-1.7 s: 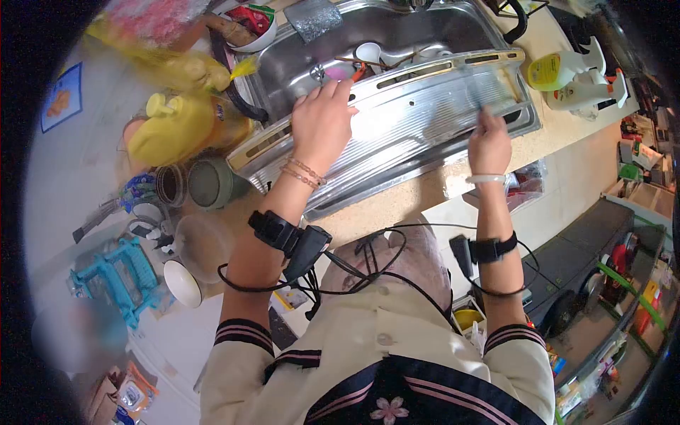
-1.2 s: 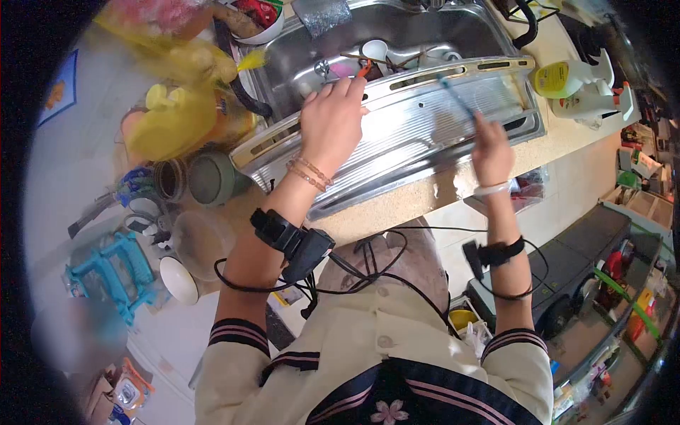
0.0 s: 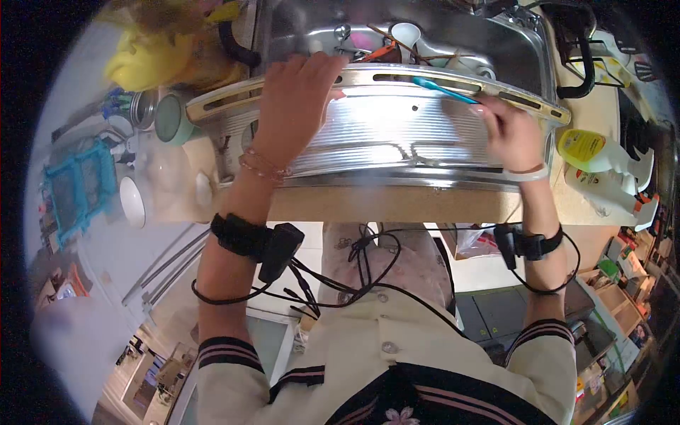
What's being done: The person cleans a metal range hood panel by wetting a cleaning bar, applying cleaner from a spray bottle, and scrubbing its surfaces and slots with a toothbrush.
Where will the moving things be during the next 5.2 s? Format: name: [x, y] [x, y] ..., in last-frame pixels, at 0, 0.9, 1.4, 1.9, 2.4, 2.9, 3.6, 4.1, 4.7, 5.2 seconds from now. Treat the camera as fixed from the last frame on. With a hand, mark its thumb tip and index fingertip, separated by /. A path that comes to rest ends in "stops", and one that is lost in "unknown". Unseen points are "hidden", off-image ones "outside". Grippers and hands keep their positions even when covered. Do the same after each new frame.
metal range hood panel: [395, 123] [400, 130] [400, 130] [375, 133] [319, 146] [384, 134] [441, 127] [447, 123] stops
teal toothbrush: [464, 98] [502, 109] [521, 119] [454, 113] [261, 133] [351, 126] [530, 138] [519, 138] [534, 140] [530, 120]
left hand: [341, 89]/[344, 60] [343, 92]/[343, 64] [332, 95]/[324, 63] [242, 111]/[233, 83] [214, 119]/[207, 93] [219, 116]/[209, 90] [455, 98]/[476, 73] [450, 96]/[464, 71] [455, 98]/[471, 73] [452, 97]/[469, 71]
right hand: [481, 108]/[481, 102] [511, 124]/[510, 129] [526, 135]/[524, 138] [448, 131]/[450, 131] [265, 156]/[282, 155] [352, 148]/[364, 154] [528, 152]/[521, 156] [524, 151]/[522, 160] [537, 153]/[536, 162] [546, 127]/[540, 132]

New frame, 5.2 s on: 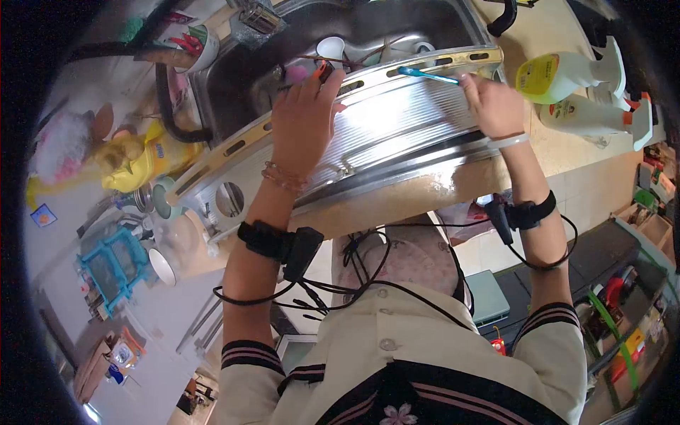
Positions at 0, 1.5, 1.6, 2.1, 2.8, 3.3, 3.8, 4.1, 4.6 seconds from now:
teal toothbrush: [445, 79] [463, 75] [430, 76] [453, 77] [494, 87] [480, 79] [508, 77] [469, 82] [492, 75]
left hand: [341, 103]/[340, 73] [342, 104]/[341, 73] [342, 107]/[340, 76] [341, 108]/[339, 75] [393, 94]/[381, 68] [390, 90]/[380, 59] [391, 92]/[384, 63] stops
right hand: [463, 77]/[468, 85] [471, 66]/[486, 89] [451, 65]/[467, 87] [464, 70]/[475, 89] [500, 97]/[497, 105] [494, 95]/[490, 105] [514, 88]/[505, 104] [480, 92]/[476, 107] [497, 85]/[494, 103]

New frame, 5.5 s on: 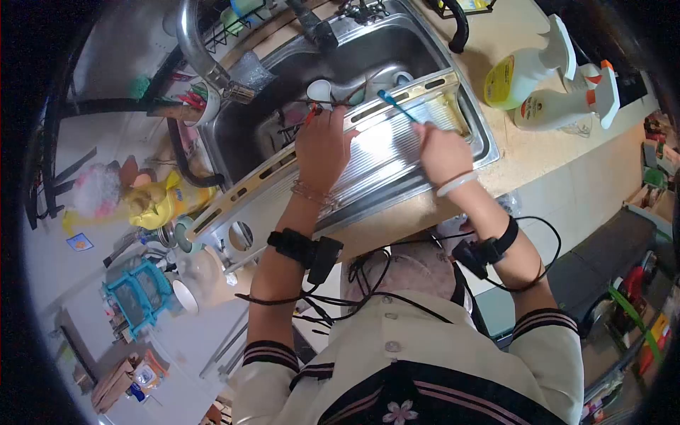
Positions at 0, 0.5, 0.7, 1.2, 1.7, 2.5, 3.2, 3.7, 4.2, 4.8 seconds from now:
metal range hood panel: [333, 166] [322, 176] stops
teal toothbrush: [406, 114] [403, 97] [354, 125] [281, 172] [248, 205] [260, 216] [279, 216] [302, 202] [397, 176] [458, 395]
spray bottle of yellow cleaner: [524, 72] [524, 72] [524, 72] [524, 72] [500, 158] [478, 171] [521, 124] [514, 61] stops
left hand: [356, 132]/[344, 113] [401, 138]/[380, 105] [362, 117]/[387, 115] [284, 177]/[298, 175] [253, 211]/[263, 203] [265, 222]/[277, 216] [285, 221]/[296, 216] [309, 206]/[314, 197] [290, 246]/[286, 214] unknown
right hand: [423, 121]/[433, 136] [429, 116]/[425, 111] [415, 139]/[426, 110] [529, 32]/[537, 13] [474, 117]/[472, 105] [461, 118]/[457, 119] [530, 90]/[530, 76] [543, 51]/[577, 46] [415, 210]/[413, 212] [444, 415]/[442, 404]

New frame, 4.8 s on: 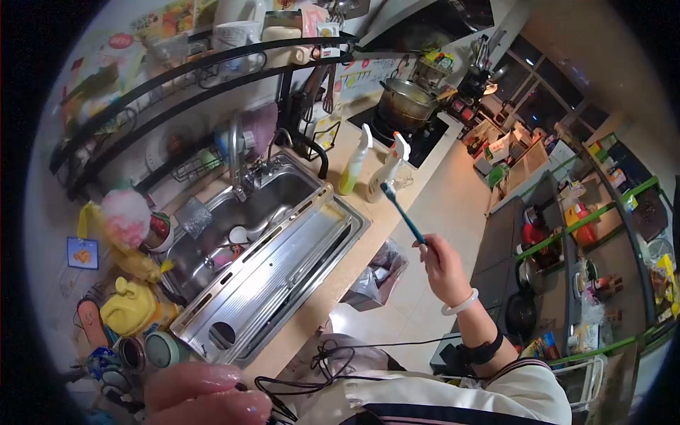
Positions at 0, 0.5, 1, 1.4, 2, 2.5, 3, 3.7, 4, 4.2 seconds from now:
teal toothbrush: [411, 223] [386, 225] [343, 209] [337, 212] [326, 211] [326, 211] [322, 227] [329, 203] [330, 205] [339, 196]
left hand: outside [228, 335]/[232, 300] [274, 244]/[264, 225] stops
right hand: [425, 248]/[419, 246] [397, 238]/[397, 245] [351, 213]/[353, 219] [339, 216]/[340, 220] [331, 218]/[333, 223] [333, 214]/[334, 220] [323, 233]/[326, 240] [336, 207]/[339, 215] [335, 208]/[338, 217] [343, 199]/[345, 209]

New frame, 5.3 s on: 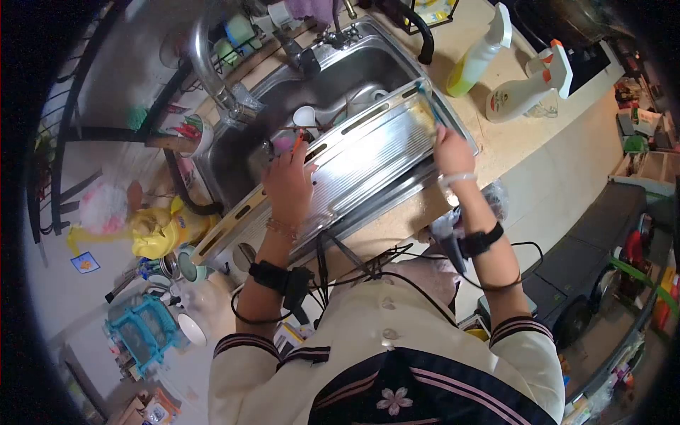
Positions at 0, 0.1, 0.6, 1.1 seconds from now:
teal toothbrush: [433, 113] [437, 115] [435, 114] [422, 129]
right hand: [439, 124]/[442, 134] [444, 120]/[446, 132] [442, 121]/[445, 137] [432, 138]/[431, 149]

